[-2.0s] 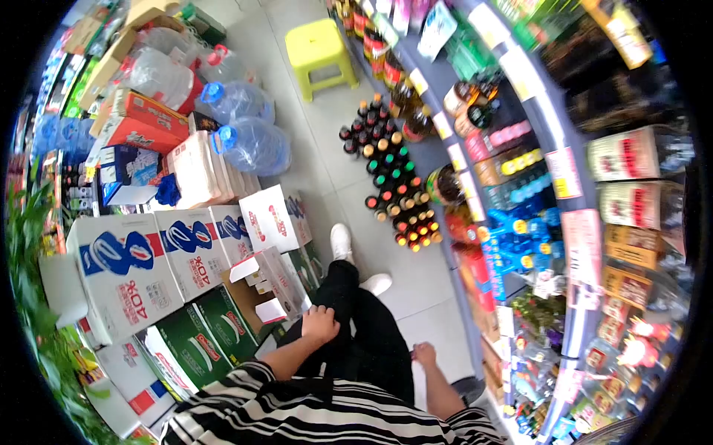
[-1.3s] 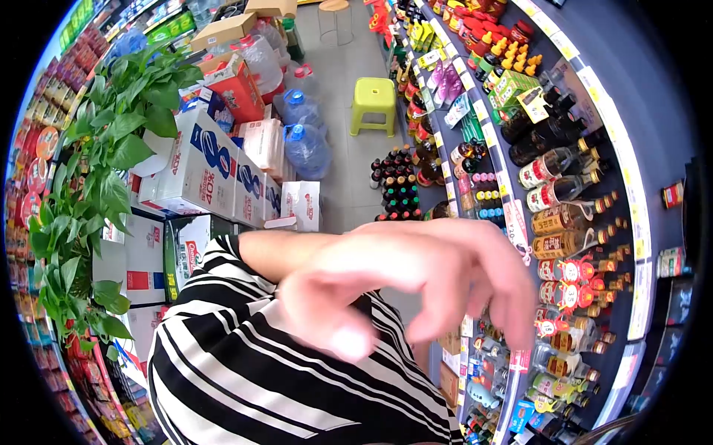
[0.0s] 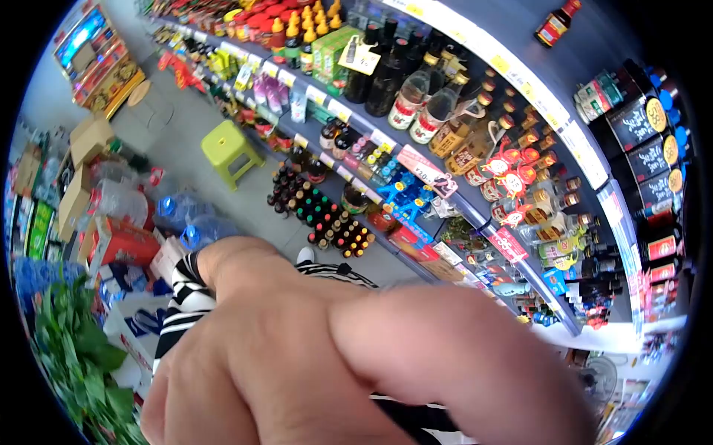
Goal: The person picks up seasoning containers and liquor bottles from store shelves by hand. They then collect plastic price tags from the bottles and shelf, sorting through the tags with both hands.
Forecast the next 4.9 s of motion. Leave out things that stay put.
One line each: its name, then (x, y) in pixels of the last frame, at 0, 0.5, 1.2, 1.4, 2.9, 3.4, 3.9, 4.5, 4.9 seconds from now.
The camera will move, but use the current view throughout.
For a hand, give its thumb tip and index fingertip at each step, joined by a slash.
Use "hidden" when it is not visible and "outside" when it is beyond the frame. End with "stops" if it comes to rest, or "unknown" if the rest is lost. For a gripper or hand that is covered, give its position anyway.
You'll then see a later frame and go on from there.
small red-labeled sauce bottle with yellow cap: (556, 23) (556, 23) (556, 23) (555, 20) (438, 228) (396, 335) (406, 334) (411, 337) (423, 330)
left hand: outside (358, 150)/(360, 161) (259, 247)/(257, 245) (258, 237)/(257, 241) (291, 208)/(290, 212) (291, 218)/(289, 223) (283, 243)/(278, 240) (301, 286)/(302, 282) (307, 307)/(304, 306)
right hand: (405, 300)/(403, 302) (462, 203)/(458, 206) (575, 4)/(593, 25) outside/(587, 23) (454, 215)/(459, 220) (401, 331)/(405, 339) (410, 332)/(415, 336) (418, 336)/(421, 338) (428, 329)/(433, 330)

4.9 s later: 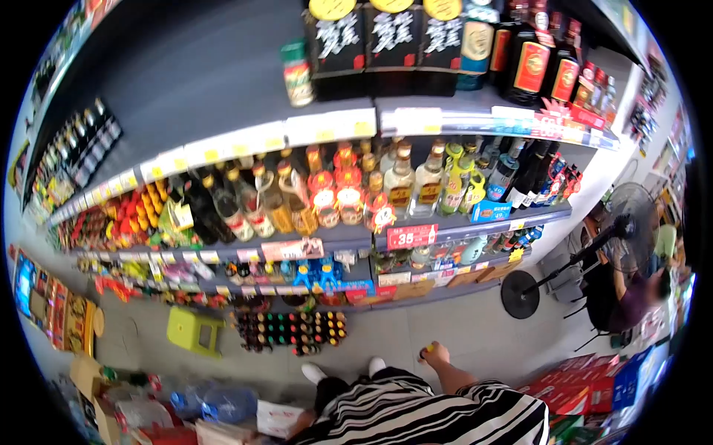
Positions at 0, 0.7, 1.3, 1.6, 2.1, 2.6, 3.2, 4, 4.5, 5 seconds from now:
small red-labeled sauce bottle with yellow cap: (427, 353) (388, 350) (347, 346) (343, 343) stops
left hand: (314, 408)/(314, 408) (336, 411)/(331, 411) (340, 398)/(333, 399) (334, 399)/(329, 401) (335, 400)/(330, 402) (338, 403)/(332, 405) (338, 403)/(333, 406) (337, 394)/(331, 395) (308, 386)/(308, 390) (305, 374)/(302, 376)
right hand: (423, 351)/(431, 347) (388, 350)/(393, 345) (349, 346)/(354, 340) (344, 345)/(350, 338) (340, 344)/(348, 339) (339, 342)/(346, 337) (338, 342)/(347, 337) (368, 346)/(375, 348) (399, 328)/(401, 331) (357, 204)/(363, 198)

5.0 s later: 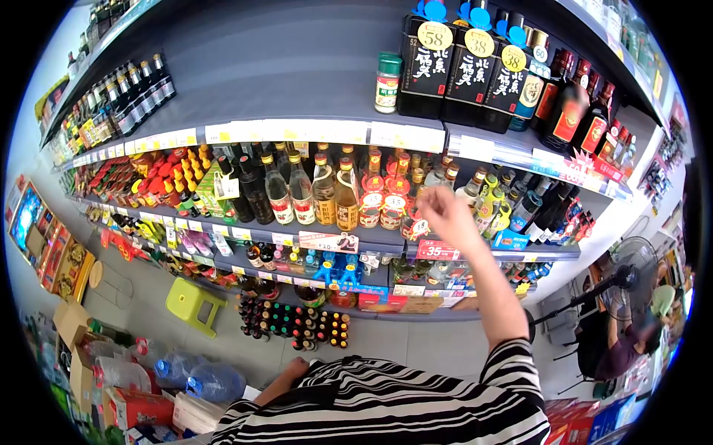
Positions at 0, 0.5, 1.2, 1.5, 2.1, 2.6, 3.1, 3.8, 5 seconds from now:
pepper shaker with green cap: (387, 83) (381, 93) (392, 92) (390, 86) (420, 98) (405, 142) (376, 159) (364, 210) (393, 215)
left hand: (309, 365)/(305, 366) (291, 373)/(291, 369) (287, 368)/(287, 368) (289, 368)/(287, 368) (280, 357)/(280, 360) (281, 356)/(281, 358) (280, 359)/(280, 362) stops
right hand: (422, 206)/(426, 202) (366, 77)/(382, 55) (372, 76)/(387, 52) (365, 73)/(383, 41) (378, 75)/(418, 46) (356, 115)/(397, 89) (329, 142)/(356, 97) (308, 213)/(350, 138) (389, 191)/(399, 161)

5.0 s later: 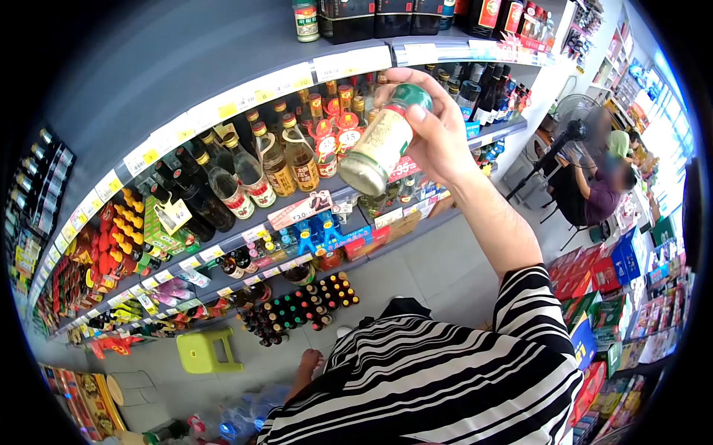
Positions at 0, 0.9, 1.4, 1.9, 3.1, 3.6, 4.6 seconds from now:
pepper shaker with green cap: (384, 140) (461, 138) (443, 254) (399, 271) (355, 270) hidden hidden
left hand: (320, 353)/(321, 355) (366, 343)/(363, 345) (387, 343)/(386, 347) (400, 338)/(397, 342) (404, 346)/(396, 351) (400, 345)/(394, 350) (387, 336)/(386, 341)
right hand: (404, 105)/(392, 76) (471, 147)/(480, 103) (444, 254)/(445, 248) (399, 272)/(399, 265) (351, 274)/(356, 266) (350, 279)/(354, 267) (395, 268)/(398, 267)

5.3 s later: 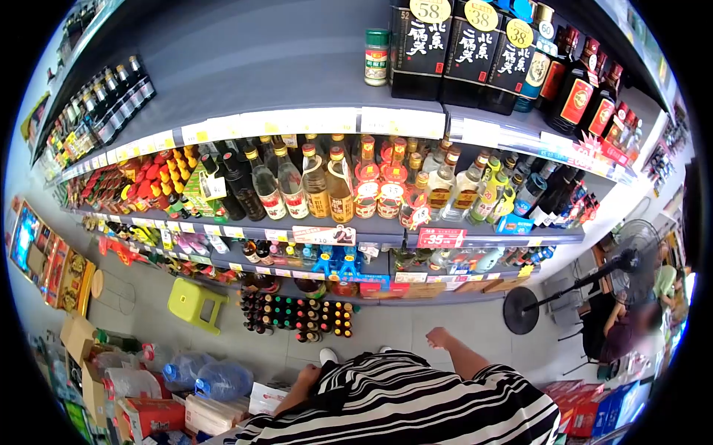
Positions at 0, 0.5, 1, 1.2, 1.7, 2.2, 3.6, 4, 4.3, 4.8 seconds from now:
pepper shaker with green cap: (377, 57) (377, 57) (377, 57) (378, 62) (380, 64) (380, 66) (371, 71) (386, 65) (430, 249) (446, 374)
left hand: (317, 368)/(315, 370) (298, 363)/(298, 365) (297, 366)/(296, 367) (297, 369)/(297, 370) (301, 371)/(300, 370) (301, 371)/(301, 371) (302, 367)/(302, 369) (301, 361)/(302, 363) (308, 359)/(306, 359) (308, 359)/(307, 362)
right hand: (427, 342)/(429, 340) (399, 181)/(400, 175) (353, 45)/(349, 27) (369, 46)/(367, 36) (387, 49)/(385, 46) (388, 51)/(390, 50) (367, 62)/(368, 56) (420, 64)/(427, 32) (444, 252)/(442, 232) (442, 371)/(457, 364)

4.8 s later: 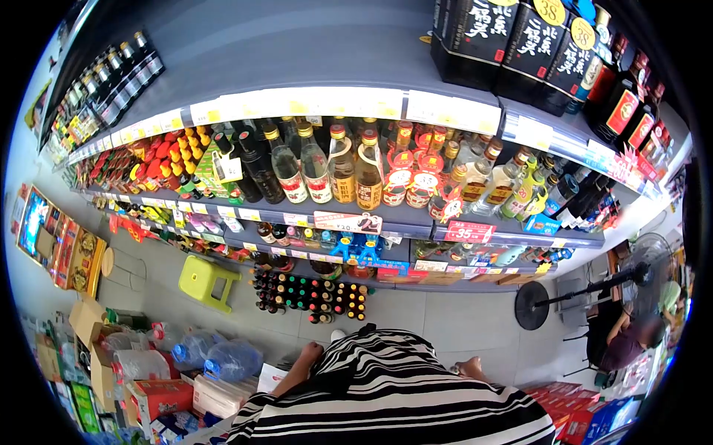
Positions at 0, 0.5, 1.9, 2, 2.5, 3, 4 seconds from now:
pepper shaker with green cap: (458, 368) (441, 306) (432, 354) (430, 360) (445, 356) (455, 340) (454, 331)
left hand: (322, 347)/(320, 349) (321, 345)/(320, 347) (299, 342)/(299, 345) (298, 341)/(298, 345) (314, 339)/(314, 344) (336, 335)/(334, 340) (339, 338)/(336, 343)
right hand: (455, 366)/(470, 360) (436, 309)/(449, 302) (428, 351)/(444, 351) (429, 358)/(444, 358) (441, 355)/(455, 354) (454, 338)/(463, 339) (452, 329)/(461, 328)

